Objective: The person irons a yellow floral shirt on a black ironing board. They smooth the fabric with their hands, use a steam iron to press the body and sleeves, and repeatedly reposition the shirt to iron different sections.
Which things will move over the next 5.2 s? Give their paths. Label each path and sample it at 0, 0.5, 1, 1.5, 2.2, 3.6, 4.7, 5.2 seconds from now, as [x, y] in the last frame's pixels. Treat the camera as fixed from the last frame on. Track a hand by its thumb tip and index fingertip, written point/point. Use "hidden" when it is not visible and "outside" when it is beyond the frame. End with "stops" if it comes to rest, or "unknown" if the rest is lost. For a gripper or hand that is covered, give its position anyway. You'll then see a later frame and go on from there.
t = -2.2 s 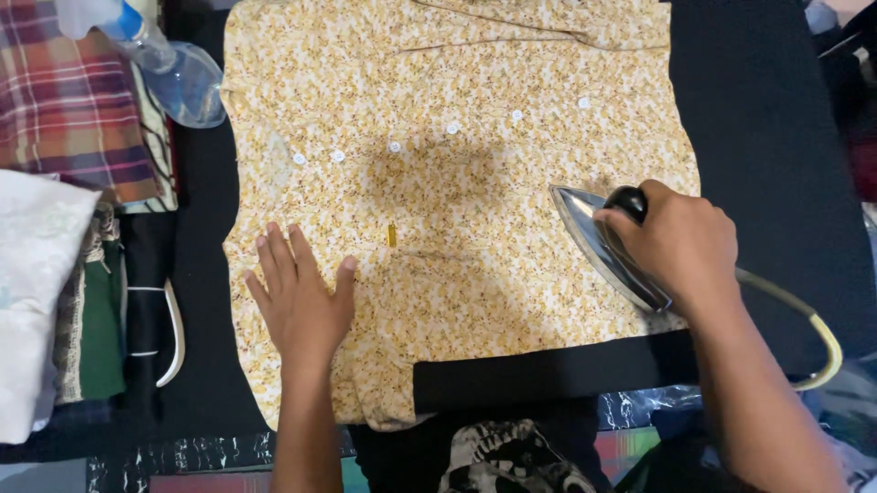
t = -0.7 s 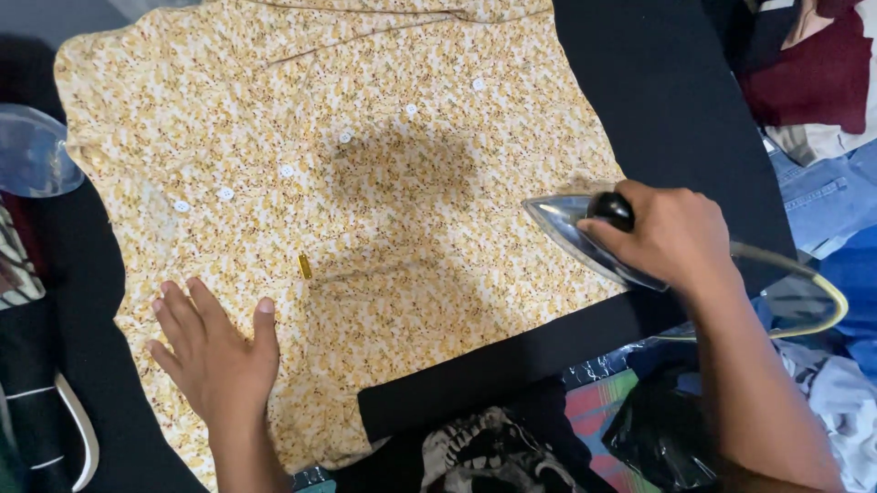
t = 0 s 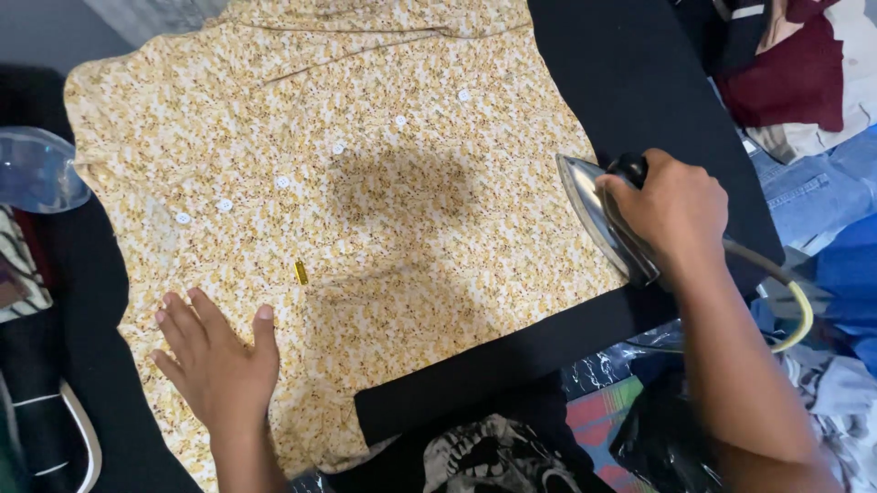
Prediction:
steam iron with black handle: [612, 216] [583, 160] [575, 146] [563, 142] [595, 271] [462, 323] [583, 256] [679, 203]
left hand: [261, 308]/[189, 292] [261, 311]/[192, 296] [260, 313]/[192, 296] [261, 316]/[191, 298] [243, 346]/[171, 327] [275, 415]/[214, 389] [243, 416]/[172, 399] [253, 400]/[168, 395]
right hand: [600, 174]/[642, 188] [566, 115]/[607, 121] [551, 101]/[589, 109] [532, 105]/[573, 111] [587, 287]/[633, 277] [417, 372]/[445, 344] [562, 248]/[600, 234] [671, 159]/[710, 181]

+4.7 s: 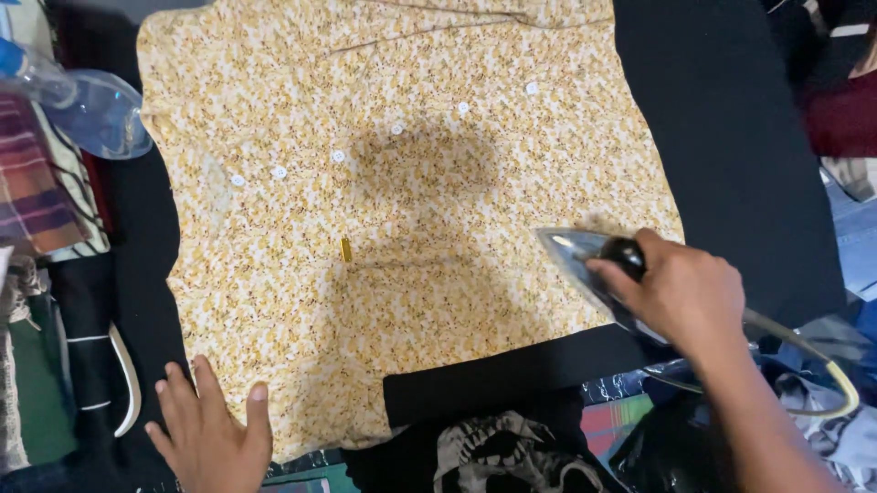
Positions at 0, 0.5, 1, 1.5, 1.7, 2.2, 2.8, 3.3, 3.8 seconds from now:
steam iron with black handle: [614, 277] [720, 235] [802, 115] [804, 134] [794, 144] [770, 147] stops
yellow floral shirt: [397, 192] [397, 192] [397, 192] [397, 192] [397, 192] [397, 192] [397, 192] [379, 192] [368, 187]
left hand: [258, 384]/[196, 358] [269, 372]/[193, 353] [263, 353]/[184, 342] [255, 347]/[178, 338] [243, 347]/[158, 344] [197, 321]/[179, 330] [218, 310]/[194, 313] [213, 304]/[198, 305] [217, 303]/[203, 307]
right hand: [594, 265]/[635, 256] [720, 189]/[760, 217] [874, 89]/[876, 110] [873, 140]/[862, 155] [862, 156]/[839, 172] [827, 232]/[798, 249] [541, 169]/[531, 169] [367, 149]/[355, 122] [215, 47]/[182, 26]

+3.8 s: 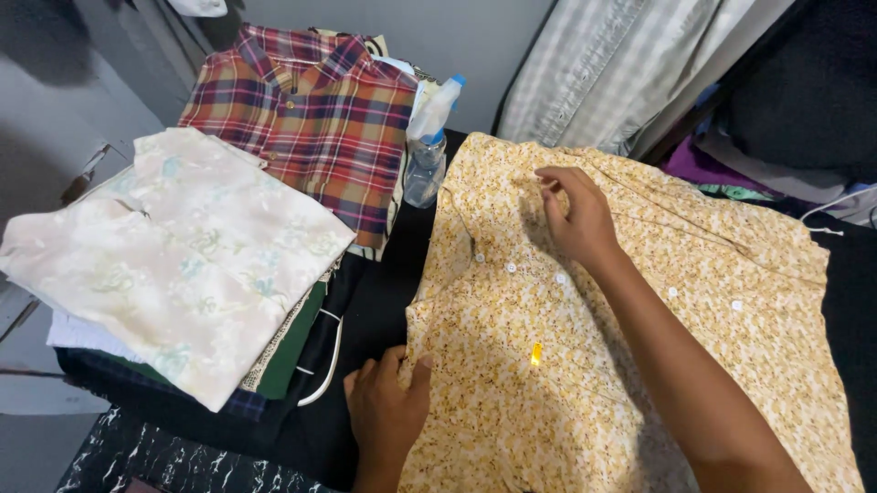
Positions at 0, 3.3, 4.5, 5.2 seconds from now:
yellow floral shirt: [610, 342] [518, 433] [502, 391] [511, 362]
left hand: [428, 362]/[410, 357] [215, 221]/[217, 210] [573, 305]/[571, 281] [574, 297]/[570, 288]
right hand: [548, 196]/[536, 175] outside [718, 362]/[715, 354] [708, 352]/[709, 359]

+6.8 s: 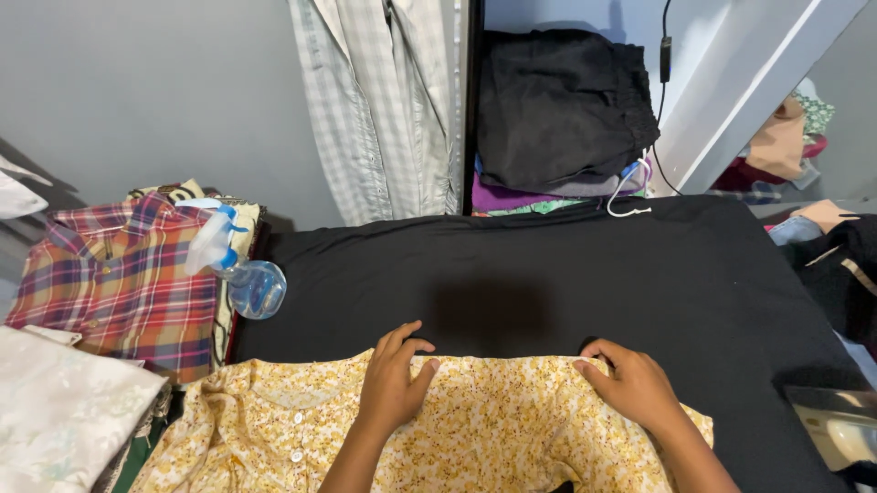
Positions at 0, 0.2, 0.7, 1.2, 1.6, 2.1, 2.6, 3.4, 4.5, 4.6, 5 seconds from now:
yellow floral shirt: [432, 435] [432, 436] [428, 441] [400, 458] [374, 490] [369, 487] [380, 478] [379, 488] [395, 456] stops
left hand: [435, 361]/[432, 351] [435, 361]/[433, 350] [437, 359]/[435, 348] [430, 362]/[427, 360] [427, 357]/[423, 362] [436, 358]/[426, 352] [436, 363]/[432, 353] [434, 356]/[432, 353] outside outside outside/[543, 464]
right hand: [578, 362]/[584, 369] [579, 363]/[585, 369] [578, 366]/[582, 370] [604, 394]/[599, 372] [681, 423]/[682, 410] [681, 408]/[695, 394] [704, 466]/[721, 484] [759, 471]/[770, 479] [749, 471]/outside [752, 471]/outside [757, 479]/[778, 483]

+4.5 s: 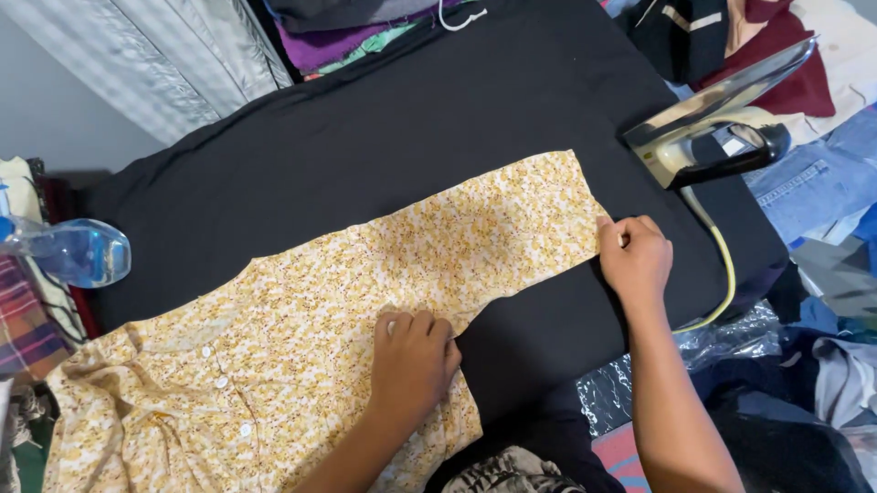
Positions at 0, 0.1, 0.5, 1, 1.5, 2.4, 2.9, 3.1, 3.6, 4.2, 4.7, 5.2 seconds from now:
steam iron with black handle: [713, 129] [713, 129] [713, 129] [713, 129] [713, 129] [626, 196] [572, 194] [580, 204] [579, 213] [547, 245] [548, 228] [598, 197]
yellow floral shirt: [315, 342] [312, 347] [311, 348] [327, 357] stops
left hand: [451, 341]/[446, 338] [452, 342]/[448, 340] [459, 318]/[441, 285] [430, 253]/[405, 207] [427, 244]/[403, 198] [422, 245]/[398, 199] [419, 246]/[384, 199] [411, 243]/[374, 199] [406, 240]/[363, 198] [403, 236]/[362, 199] [395, 233]/[357, 199] [379, 226]/[347, 199]
right hand: [604, 220]/[612, 249] [606, 220]/[611, 245] [609, 224]/[623, 219] [535, 219]/[557, 182] [651, 215]/[646, 203] [626, 158]/[655, 160] [565, 161]/[604, 152] [565, 184]/[599, 173] [565, 186]/[594, 172] [527, 241]/[549, 222] [525, 219]/[550, 200] [577, 159]/[612, 159]

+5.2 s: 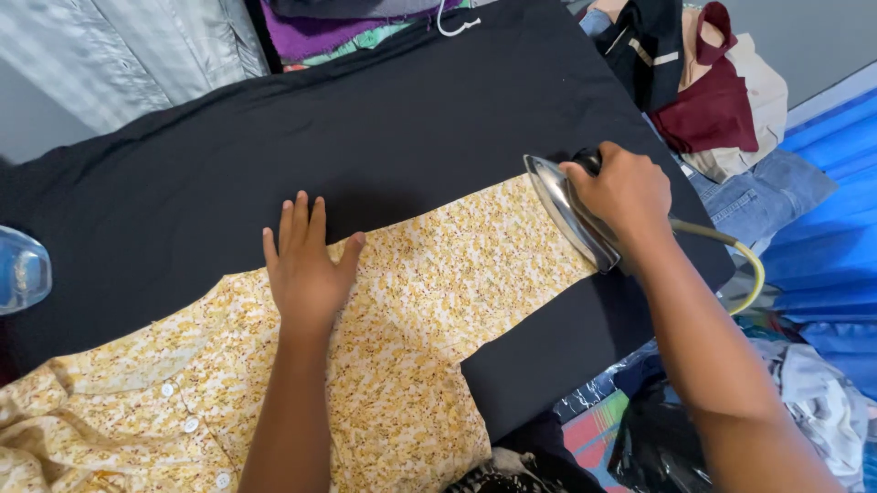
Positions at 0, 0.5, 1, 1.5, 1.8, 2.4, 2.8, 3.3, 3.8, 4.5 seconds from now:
steam iron with black handle: [575, 210] [592, 211] [542, 267] [600, 205] [682, 139] [701, 172] stops
left hand: [362, 234]/[323, 204] [357, 235]/[317, 204] [355, 234]/[315, 203] [352, 234]/[314, 201] [352, 233]/[314, 199] [357, 229]/[319, 197] [356, 230]/[322, 197] [355, 235]/[322, 199] [354, 233]/[320, 201] [347, 227]/[331, 233]
right hand: [562, 173]/[591, 175] [578, 180]/[606, 179] [531, 276]/[560, 257] [589, 169]/[619, 179] [736, 109]/[733, 142] [753, 189]/[732, 189] [621, 223]/[621, 218] [566, 178]/[568, 183] [567, 177]/[579, 165] [584, 237]/[594, 247]

